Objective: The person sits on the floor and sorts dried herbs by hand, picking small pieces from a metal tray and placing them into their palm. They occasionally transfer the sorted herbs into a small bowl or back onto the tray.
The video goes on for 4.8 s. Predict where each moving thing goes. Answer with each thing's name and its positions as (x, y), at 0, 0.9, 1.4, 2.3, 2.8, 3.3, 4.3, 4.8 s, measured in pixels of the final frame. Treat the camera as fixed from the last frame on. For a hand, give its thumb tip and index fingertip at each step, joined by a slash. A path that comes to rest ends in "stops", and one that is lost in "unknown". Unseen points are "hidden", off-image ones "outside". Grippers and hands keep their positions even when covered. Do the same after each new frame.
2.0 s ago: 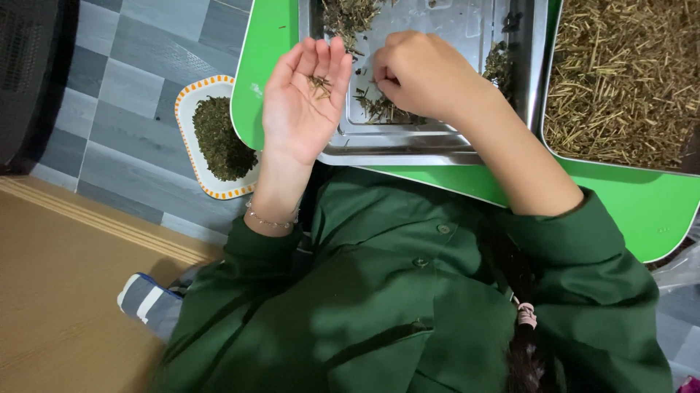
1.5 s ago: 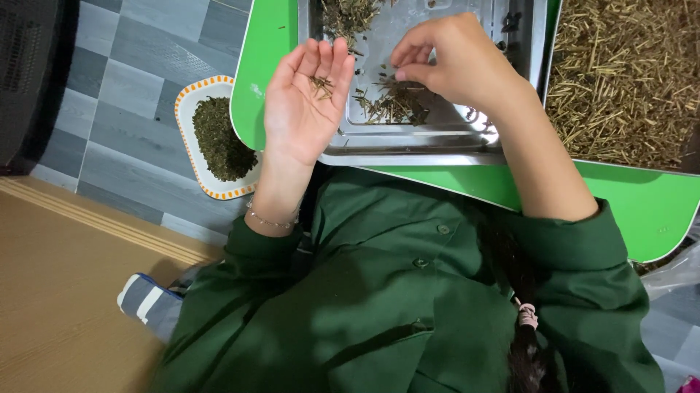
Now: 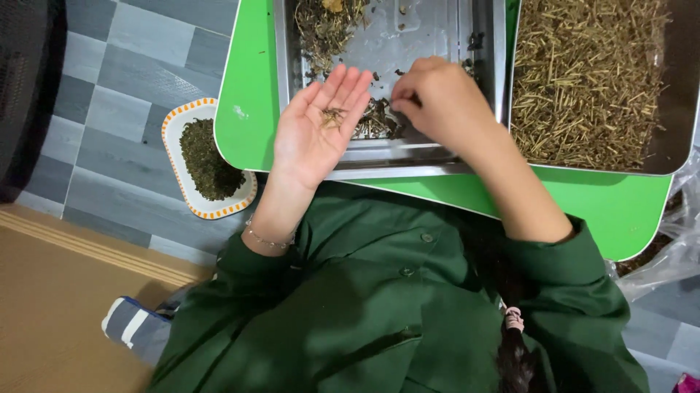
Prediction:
small bunch of dried herb stems: (332, 116) (316, 107) (319, 111) (330, 113) (289, 102) stops
left hand: (318, 84)/(346, 70) (300, 75)/(329, 58) (303, 78)/(334, 62) (317, 83)/(347, 69) (268, 72)/(289, 49) (269, 71)/(291, 49) (270, 72)/(293, 51) (272, 71)/(296, 53)
right hand: (394, 97)/(395, 97) (376, 126)/(382, 122) (381, 119)/(378, 112) (344, 99)/(334, 92) (352, 118)/(352, 120) (369, 109)/(362, 101) (358, 121)/(355, 124) (369, 115)/(370, 119)

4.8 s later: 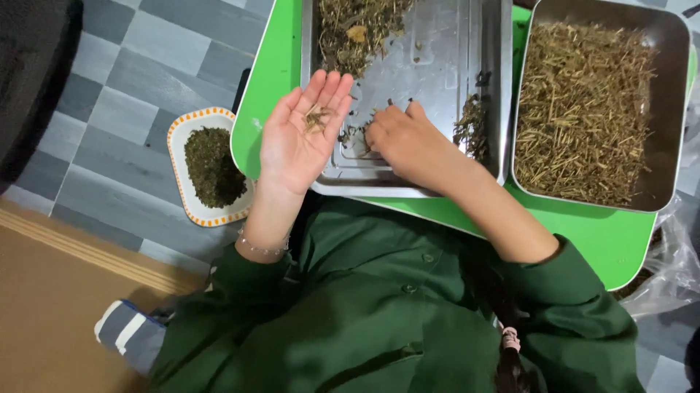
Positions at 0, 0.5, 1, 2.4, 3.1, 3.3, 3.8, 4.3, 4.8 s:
small bunch of dried herb stems: (316, 119) (344, 135) (356, 141) (324, 120) (282, 105) (282, 105) (281, 103) (284, 104) (320, 118)
left hand: (300, 89)/(325, 74) (326, 103)/(357, 89) (342, 110)/(372, 97) (309, 92)/(338, 74) (271, 83)/(296, 58) (259, 80)/(281, 52) (261, 81)/(283, 55) (264, 80)/(285, 56) (300, 88)/(327, 67)
right hand: (386, 136)/(385, 141) (374, 123)/(372, 123) (374, 119)/(365, 111) (388, 130)/(388, 132) (368, 116)/(370, 117) (353, 138)/(354, 139) (354, 144)/(355, 141) (340, 139)/(341, 141) (369, 100)/(364, 102)

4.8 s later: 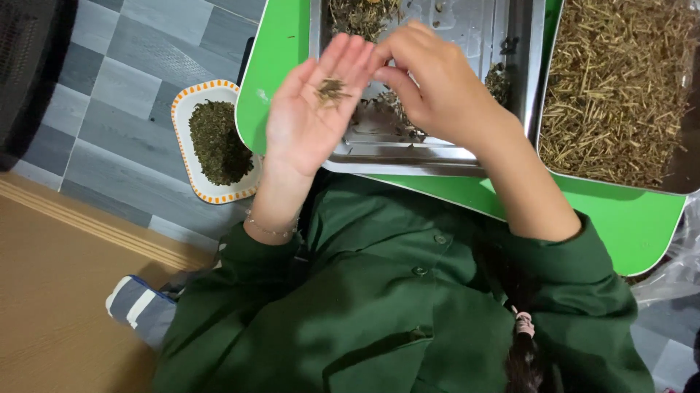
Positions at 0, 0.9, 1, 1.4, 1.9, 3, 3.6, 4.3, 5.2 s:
small bunch of dried herb stems: (330, 91) (337, 87) (321, 80) (300, 81) (297, 83) hidden hidden hidden hidden
left hand: (308, 57)/(338, 33) (318, 56)/(347, 35) (304, 52)/(333, 27) (282, 57)/(300, 30) (276, 58)/(294, 32) outside (481, 81)/(481, 79) (418, 80)/(412, 81) (363, 70)/(364, 61)
right hand: (384, 70)/(379, 73) (380, 56)/(373, 44) (386, 62)/(385, 53) (382, 113)/(388, 115) (389, 110)/(391, 105) unknown

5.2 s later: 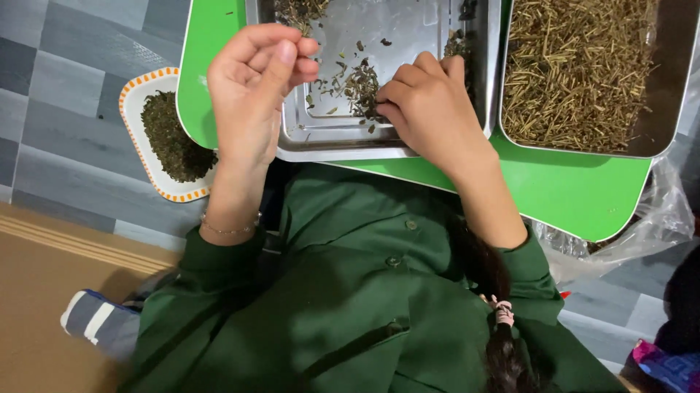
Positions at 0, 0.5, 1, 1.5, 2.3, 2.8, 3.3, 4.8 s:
tiny dried stem pieces: hidden hidden (309, 89) (311, 91) (325, 99) (297, 85) stops
left hand: (294, 48)/(297, 38) (304, 57)/(305, 39) (295, 53)/(330, 40) (299, 55)/(332, 43) (313, 65)/(358, 52) (278, 50)/(316, 29) stops
right hand: (386, 103)/(387, 96) (390, 109)/(386, 103) (419, 100)/(413, 86) (405, 98)/(400, 93) (390, 69)/(390, 73) (381, 120)/(381, 111) (402, 107)/(401, 96) (389, 105)/(374, 98)

